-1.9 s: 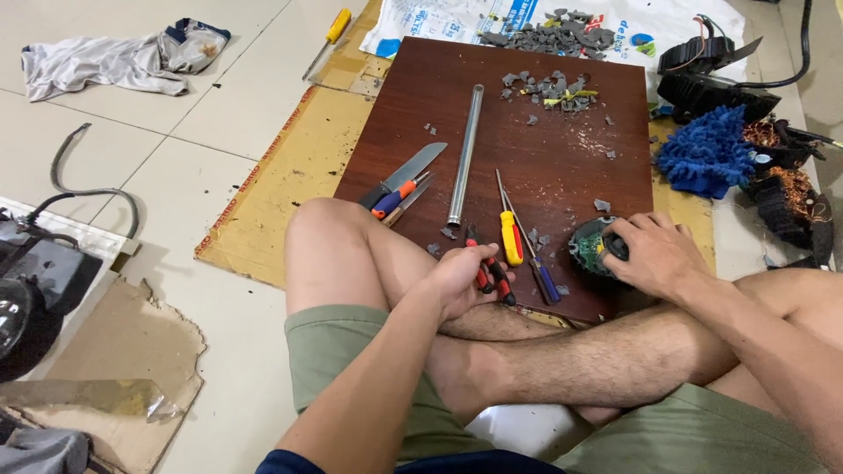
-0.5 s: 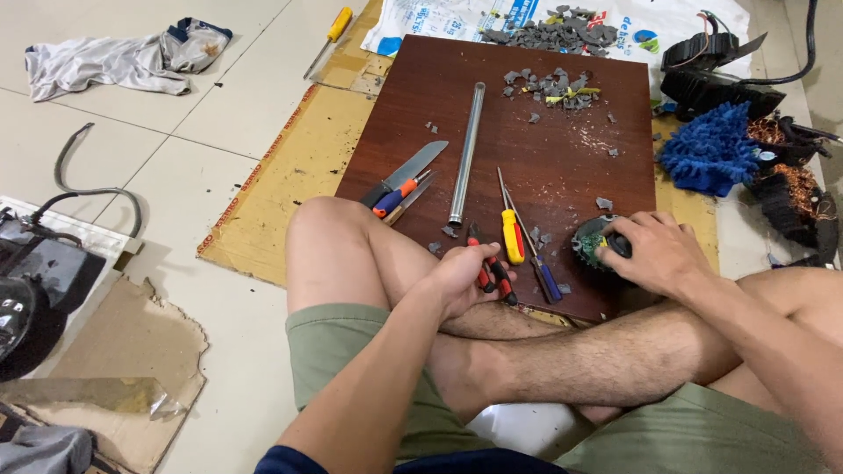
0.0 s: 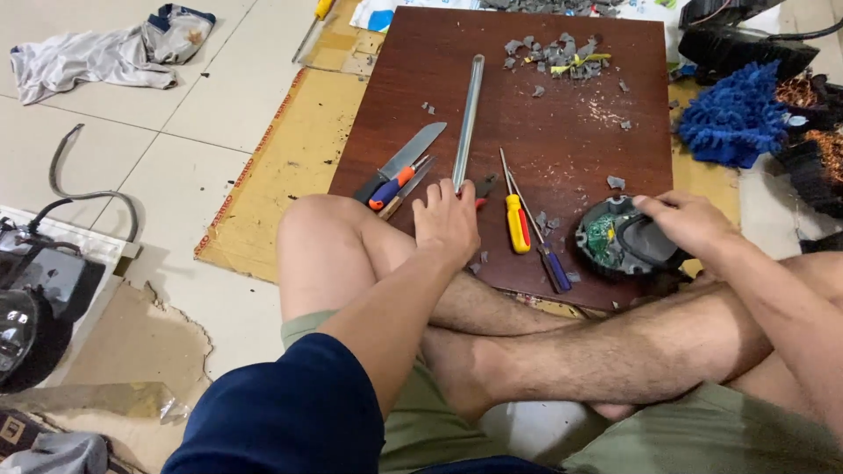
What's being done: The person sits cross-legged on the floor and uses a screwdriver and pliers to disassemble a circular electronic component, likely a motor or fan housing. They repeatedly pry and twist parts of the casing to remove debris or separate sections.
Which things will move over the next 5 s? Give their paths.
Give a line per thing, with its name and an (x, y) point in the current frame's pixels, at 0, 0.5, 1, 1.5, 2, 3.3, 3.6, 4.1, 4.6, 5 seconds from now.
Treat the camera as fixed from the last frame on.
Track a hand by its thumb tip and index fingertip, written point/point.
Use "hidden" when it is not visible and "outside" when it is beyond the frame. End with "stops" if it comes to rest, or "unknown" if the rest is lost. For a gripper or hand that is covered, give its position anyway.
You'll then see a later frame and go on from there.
red and black pliers: (476, 201) (453, 207) stops
round black motor housing with green circuit board: (626, 240) (626, 245) (624, 246) (624, 249) (627, 247) (626, 248) (625, 247) (601, 250) (603, 248) (609, 234)
silver metal tube: (468, 125) (462, 123) (457, 126) (440, 134) stops
yellow and red screwdriver: (515, 211) (515, 211) (515, 211) (513, 212) (511, 230) (522, 241) (521, 241) (506, 242) (498, 257) (457, 201)
left hand: (462, 224)/(457, 194) (458, 224)/(442, 191) (463, 231)/(451, 190) (525, 291)/(529, 263) (507, 275)/(507, 258) (504, 270)/(500, 253) (502, 265)/(498, 251) (507, 255)/(508, 246) (502, 268)/(499, 254) (466, 218)/(466, 213)
right hand: (640, 202)/(651, 211) (620, 226)/(644, 225) (624, 225)/(647, 223) (627, 226)/(648, 224) (615, 234)/(653, 220) (619, 233)/(653, 219) (627, 223)/(648, 224) (585, 257)/(612, 218) (589, 228)/(613, 218) (607, 210)/(635, 208)

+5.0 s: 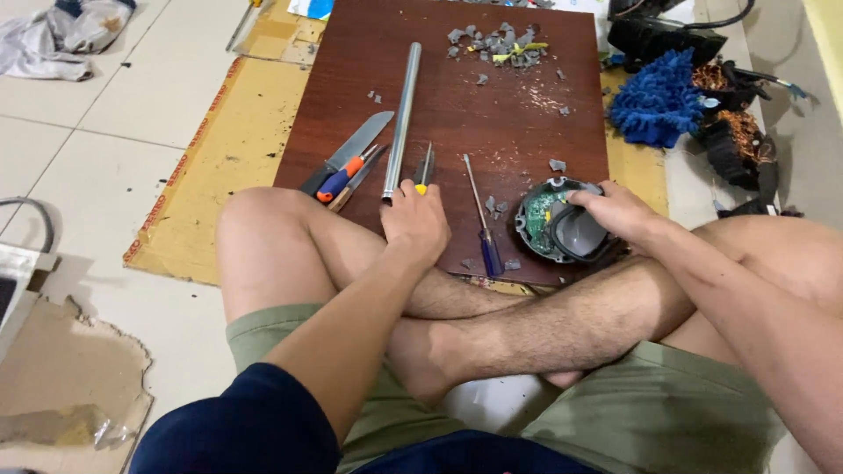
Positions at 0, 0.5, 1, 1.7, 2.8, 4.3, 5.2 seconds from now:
round black motor housing with green circuit board: (564, 221) (564, 220) (558, 222) (556, 233) (550, 238) (558, 237) (561, 240)
dark blue handled screwdriver: (481, 220) (486, 217) (476, 276) (471, 294) (485, 274) (471, 277) (469, 279)
left hand: (429, 208)/(429, 203) (490, 240)/(469, 227) (495, 293)/(510, 270) (494, 314)/(510, 284) (518, 279)/(526, 274) (489, 283)/(504, 264) (490, 280)/(499, 264)
right hand: (562, 198)/(586, 196) (559, 227)/(580, 188) (555, 215)/(578, 196) (571, 198)/(564, 202) (573, 198)/(562, 204) (554, 206)/(557, 209) (554, 225)/(551, 220)

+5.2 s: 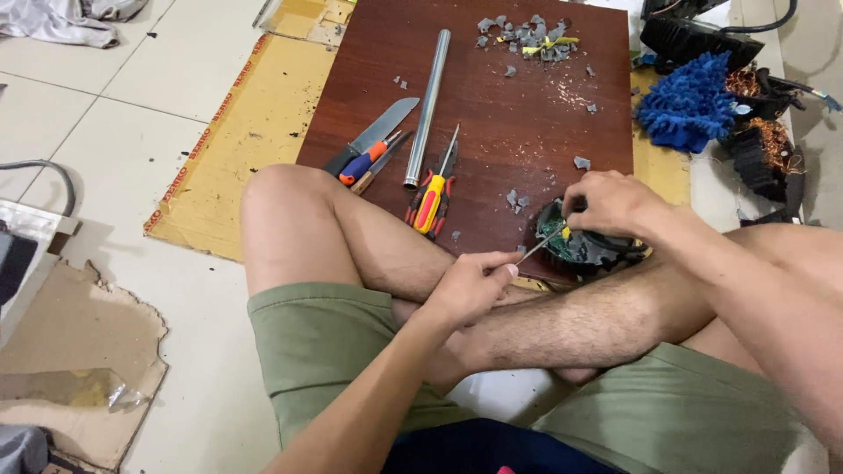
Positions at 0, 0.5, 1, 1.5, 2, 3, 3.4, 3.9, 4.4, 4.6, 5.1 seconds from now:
round black motor housing with green circuit board: (584, 236) (584, 236) (582, 224) (577, 214) (576, 213) (593, 210) (589, 210) (607, 202) (581, 214) stops
dark blue handled screwdriver: (514, 265) (511, 266) (508, 269) (517, 265) (517, 264) (571, 251) (561, 234) (581, 230) (531, 242) (534, 241) (527, 245)
small gray potting fragment: (576, 205) (605, 153) (599, 170) stops
left hand: (508, 272)/(518, 257) (507, 282)/(516, 265) (507, 286)/(514, 263) (507, 265)/(515, 256) (512, 264)/(518, 255) (570, 261)/(576, 257) (561, 265)/(563, 262) (580, 262)/(568, 242) (522, 259)/(528, 256) (529, 280)/(527, 250) (517, 272)/(522, 247)
right hand: (573, 221)/(570, 216) (594, 163)/(597, 161) (576, 210)/(595, 193) (565, 193)/(594, 183) (568, 193)/(603, 181) (583, 189)/(610, 170) (592, 188)/(611, 171) (608, 182)/(641, 170) (566, 193)/(593, 186) (578, 185)/(604, 182) (581, 196)/(614, 193)

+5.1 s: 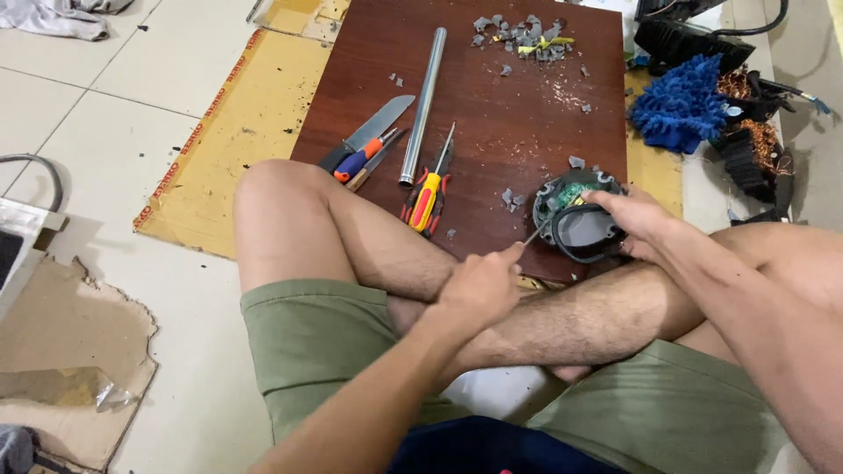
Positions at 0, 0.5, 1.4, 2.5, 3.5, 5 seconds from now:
round black motor housing with green circuit board: (581, 215) (565, 219) (572, 207) (560, 221) (570, 220) (589, 204)
dark blue handled screwdriver: (523, 245) (523, 245) (519, 234) (507, 262) (552, 246) (553, 211)
left hand: (512, 271)/(518, 247) (508, 276)/(507, 278) (507, 267)/(510, 246) (495, 276)/(513, 260) (568, 276)/(570, 275) (564, 230)/(552, 233)
right hand: (577, 198)/(609, 195) (561, 197)/(582, 182) (574, 190)/(599, 182) (560, 211)/(572, 188) (577, 207)/(595, 185) (598, 200)/(622, 174)

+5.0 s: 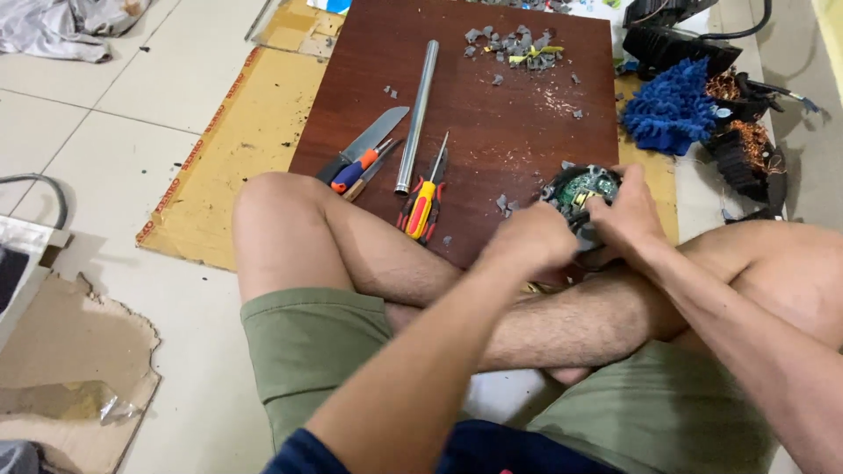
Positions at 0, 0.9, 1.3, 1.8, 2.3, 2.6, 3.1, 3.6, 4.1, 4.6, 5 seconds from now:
round black motor housing with green circuit board: (585, 207) (558, 220) (554, 222) (556, 223) (562, 219) (566, 220) (564, 219) (559, 223) (558, 223) (567, 219) (570, 217)
dark blue handled screwdriver: (548, 215) (510, 255) (499, 265) (524, 236) (547, 241) (527, 235) (537, 241) (517, 250) (517, 247) (530, 235) (536, 237)
left hand: (559, 234)/(548, 237) (500, 271)/(511, 259) (497, 277)/(518, 266) (532, 255)/(530, 261) (562, 292)/(553, 259) (517, 255)/(516, 262) (543, 293)/(539, 259) (509, 280)/(507, 263) (504, 267)/(515, 253) (518, 271)/(523, 236) (524, 258)/(529, 239)
right hand: (593, 203)/(616, 176) (562, 201)/(581, 188) (554, 204)/(568, 183) (561, 211)/(570, 188) (576, 201)/(597, 188) (572, 199)/(589, 187) (571, 205)/(590, 194) (564, 203)/(581, 194) (564, 202)/(581, 193) (574, 200)/(593, 191) (576, 198)/(597, 188)

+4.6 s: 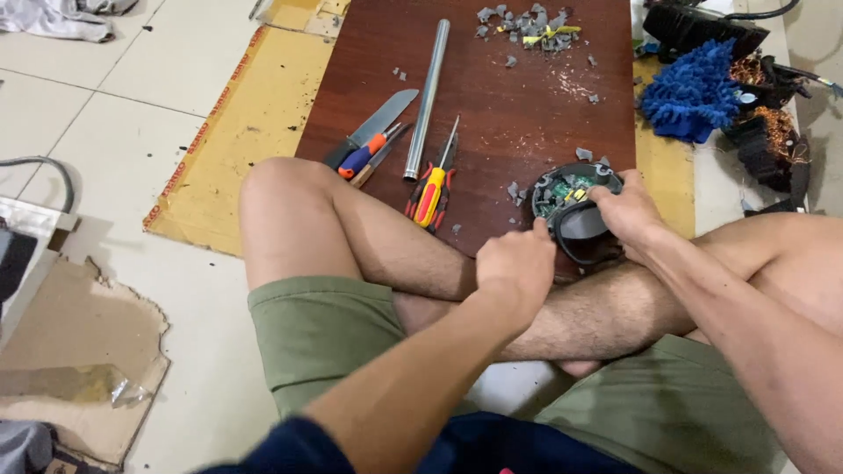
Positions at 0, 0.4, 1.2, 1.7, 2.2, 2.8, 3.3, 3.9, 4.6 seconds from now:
red and black pliers: (436, 182) (436, 182) (436, 182) (436, 182) (436, 182) (436, 182) (448, 176) (453, 176) (516, 227)
yellow and red screwdriver: (433, 182) (433, 182) (433, 182) (438, 176) (442, 170) (415, 139) (393, 157) stops
dark blue handled screwdriver: (540, 225) (546, 228) (518, 201) (451, 139) (407, 150) stops
left hand: (527, 262)/(532, 226) (534, 249)/(539, 229) (513, 223)/(512, 204) (442, 172)/(438, 156) (451, 182)/(431, 170) (420, 153)/(412, 144) (462, 204)/(421, 167) (449, 194)/(431, 184) (501, 237)/(483, 232)
right hand: (585, 189)/(606, 180) (588, 187)/(610, 177) (587, 190)/(605, 177) (549, 188)/(600, 155) (556, 197)/(607, 169) (589, 196)/(613, 186) (567, 202)/(610, 184) (556, 209)/(606, 185) (584, 193)/(609, 188)

